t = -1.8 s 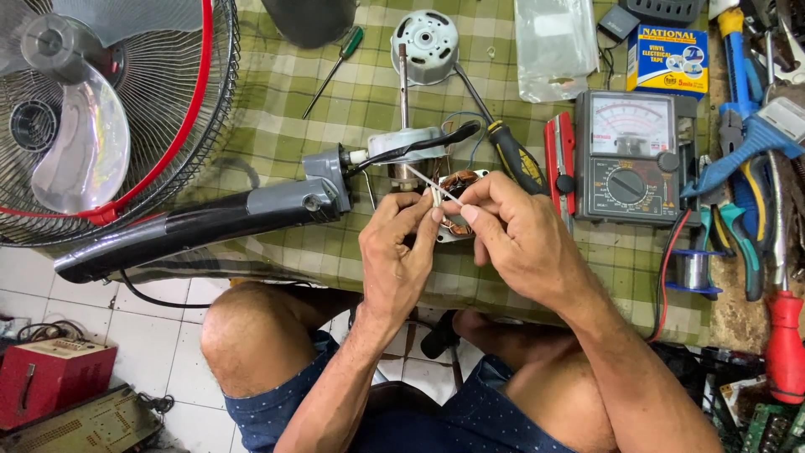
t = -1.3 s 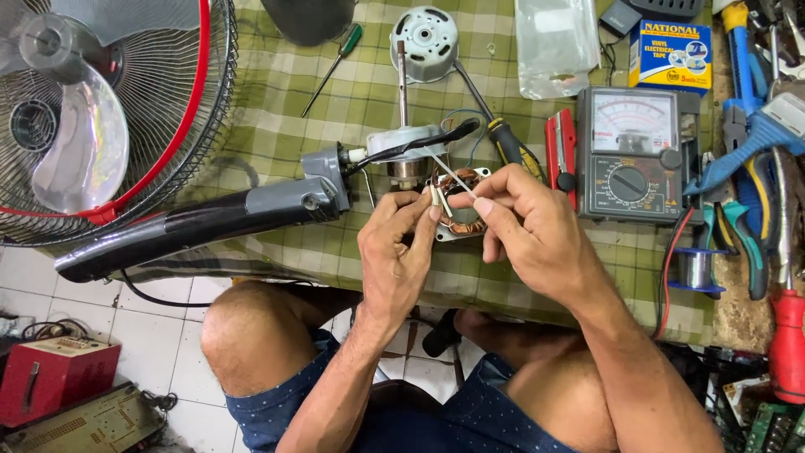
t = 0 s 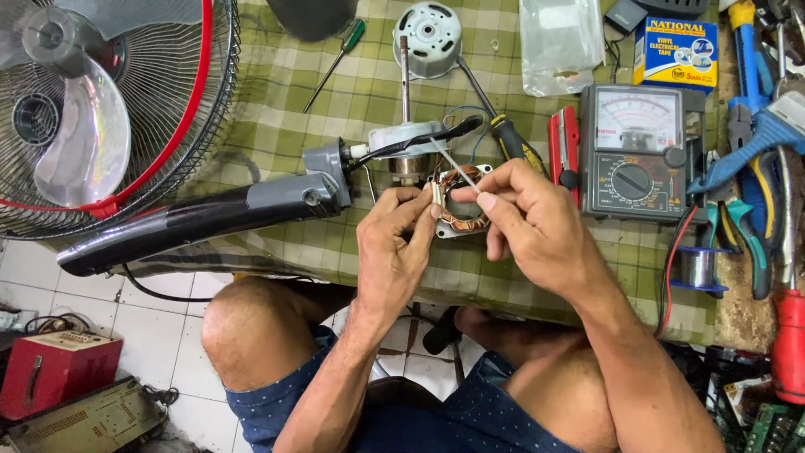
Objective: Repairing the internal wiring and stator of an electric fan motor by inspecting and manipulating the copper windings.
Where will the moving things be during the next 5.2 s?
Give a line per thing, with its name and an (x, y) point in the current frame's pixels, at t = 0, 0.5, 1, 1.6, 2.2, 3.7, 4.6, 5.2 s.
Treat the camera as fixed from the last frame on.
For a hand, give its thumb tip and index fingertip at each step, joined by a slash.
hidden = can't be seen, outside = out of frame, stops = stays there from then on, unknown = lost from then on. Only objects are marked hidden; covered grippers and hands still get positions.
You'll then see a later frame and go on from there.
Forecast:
white cable tie: (457, 167) (449, 171) (451, 173) (437, 188) (487, 199) (442, 187) (420, 218) (429, 225)
right hand: (488, 195)/(473, 194) (475, 199)/(462, 201) (475, 199)/(461, 199) (477, 211)/(462, 213) (532, 199)/(531, 199) (474, 199)/(458, 210) (461, 214)/(453, 220) (471, 225)/(466, 229)

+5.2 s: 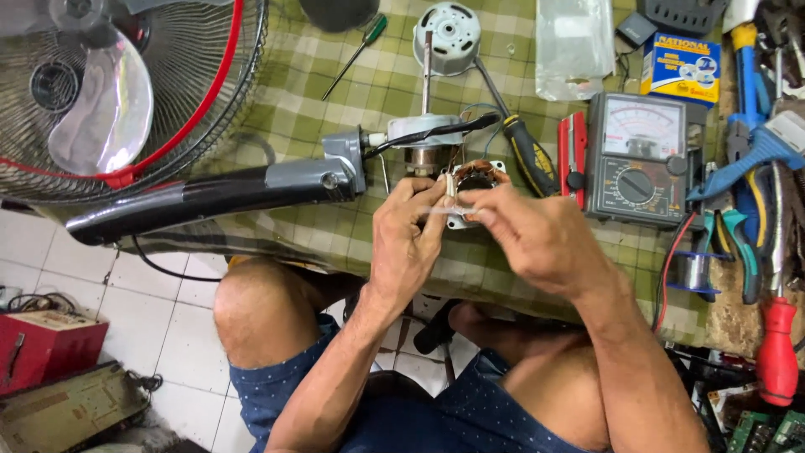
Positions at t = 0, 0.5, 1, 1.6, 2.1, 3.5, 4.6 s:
white cable tie: (444, 210) (440, 215) (485, 197) (485, 190) (482, 189) (511, 188) (470, 190)
right hand: (484, 212)/(479, 216) (476, 213)/(471, 218) (519, 205)/(518, 197) (521, 195)/(520, 188) (512, 194)/(513, 182) (550, 222)/(546, 154) (482, 193)/(489, 186)

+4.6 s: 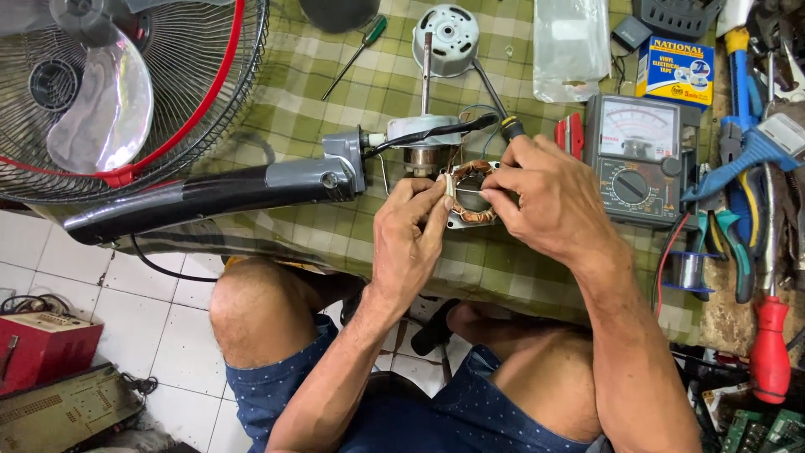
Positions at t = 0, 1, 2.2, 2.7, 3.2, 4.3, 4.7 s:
motor stator with copper windings: (475, 194) (474, 196) (473, 196) (475, 195) (473, 196) (468, 199) (459, 205)
white cable tie: (470, 191) (481, 193) (484, 195) (483, 192) (480, 191) (426, 179) (421, 179)
right hand: (482, 194)/(489, 187) (487, 192)/(486, 184) (518, 204)/(506, 191) (517, 189)/(519, 192) (513, 191)/(514, 190) (459, 169)/(452, 168) (427, 163)/(419, 165)

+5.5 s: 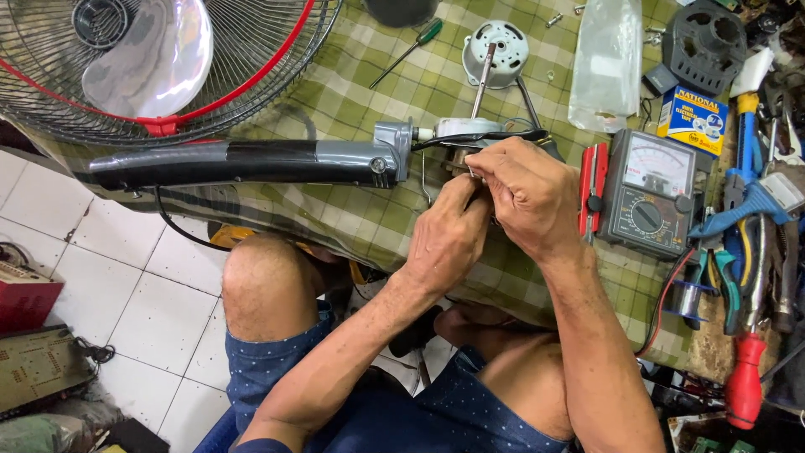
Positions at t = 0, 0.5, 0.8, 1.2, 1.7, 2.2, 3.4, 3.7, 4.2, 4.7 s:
white cable tie: (472, 174) (473, 173) (473, 173) (476, 175) (476, 175) (477, 176) hidden hidden (485, 178) (488, 176)
left hand: (484, 206)/(484, 201) (483, 204)/(487, 200) (482, 206)/(484, 204) (484, 204)/(490, 198) (483, 205)/(482, 203) (481, 205)/(482, 203) (488, 204)/(493, 195) (490, 204)/(490, 192) (473, 185)/(479, 179) (483, 183)/(488, 178)
right hand: (476, 157)/(467, 165) (477, 154)/(471, 159) (473, 156)/(467, 162) (480, 163)/(477, 168) (485, 173)/(479, 168) (485, 171)/(475, 167) (478, 167)/(473, 167) (482, 165)/(477, 162) stops

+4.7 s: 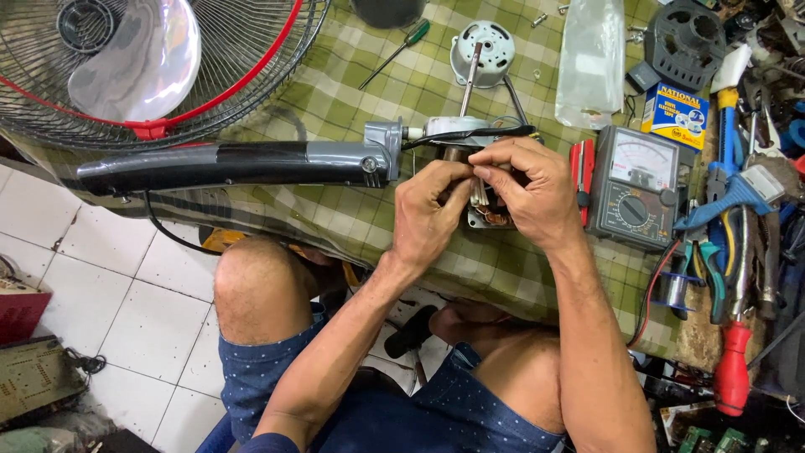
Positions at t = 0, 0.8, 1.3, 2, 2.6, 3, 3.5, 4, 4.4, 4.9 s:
white cable tie: (478, 171) (483, 169) (486, 169) (490, 170) (493, 174) (496, 175) (502, 172) (493, 154) stops
left hand: (473, 178)/(478, 174) (476, 173)/(478, 168) (477, 171)/(482, 164) (481, 174)/(483, 165) (487, 176)/(487, 168) (491, 173)/(497, 166) (486, 174)/(489, 168) (472, 172)/(476, 158) (456, 185)/(463, 180) (471, 193)/(473, 185)
right hand: (477, 164)/(472, 159) (489, 166)/(489, 159) (490, 168)/(491, 163) (494, 165)/(493, 159) (499, 166)/(496, 170) (500, 167)/(503, 177) (525, 164)/(522, 180) (507, 177)/(518, 154) (493, 190)/(488, 184) (487, 195)/(475, 187)

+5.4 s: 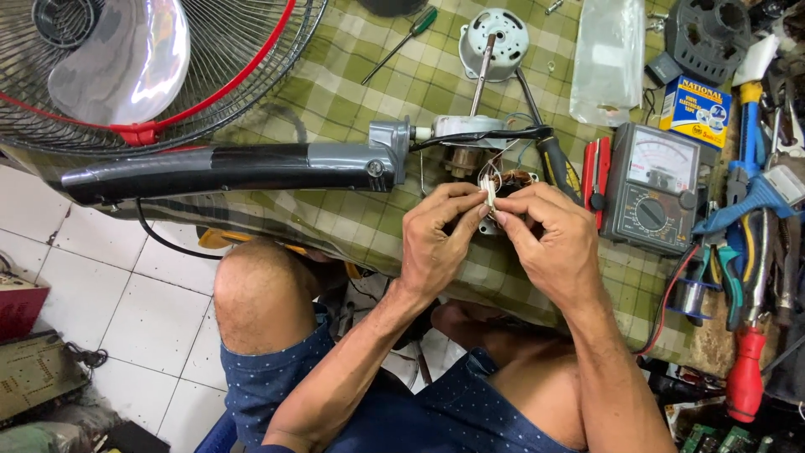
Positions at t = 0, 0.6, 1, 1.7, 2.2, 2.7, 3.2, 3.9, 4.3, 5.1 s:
left hand: (488, 205)/(490, 195) (480, 206)/(490, 194) (480, 199)/(484, 175) (485, 192)/(487, 174) (491, 193)/(487, 176) (492, 199)/(488, 189) stops
right hand: (499, 209)/(489, 199) (512, 208)/(491, 201) (511, 211)/(492, 200) (507, 210)/(492, 200) (507, 210)/(493, 202) (510, 212)/(492, 204) (536, 178)/(532, 168) (513, 150)/(515, 166) (512, 161)/(508, 170) (500, 206)/(492, 193)

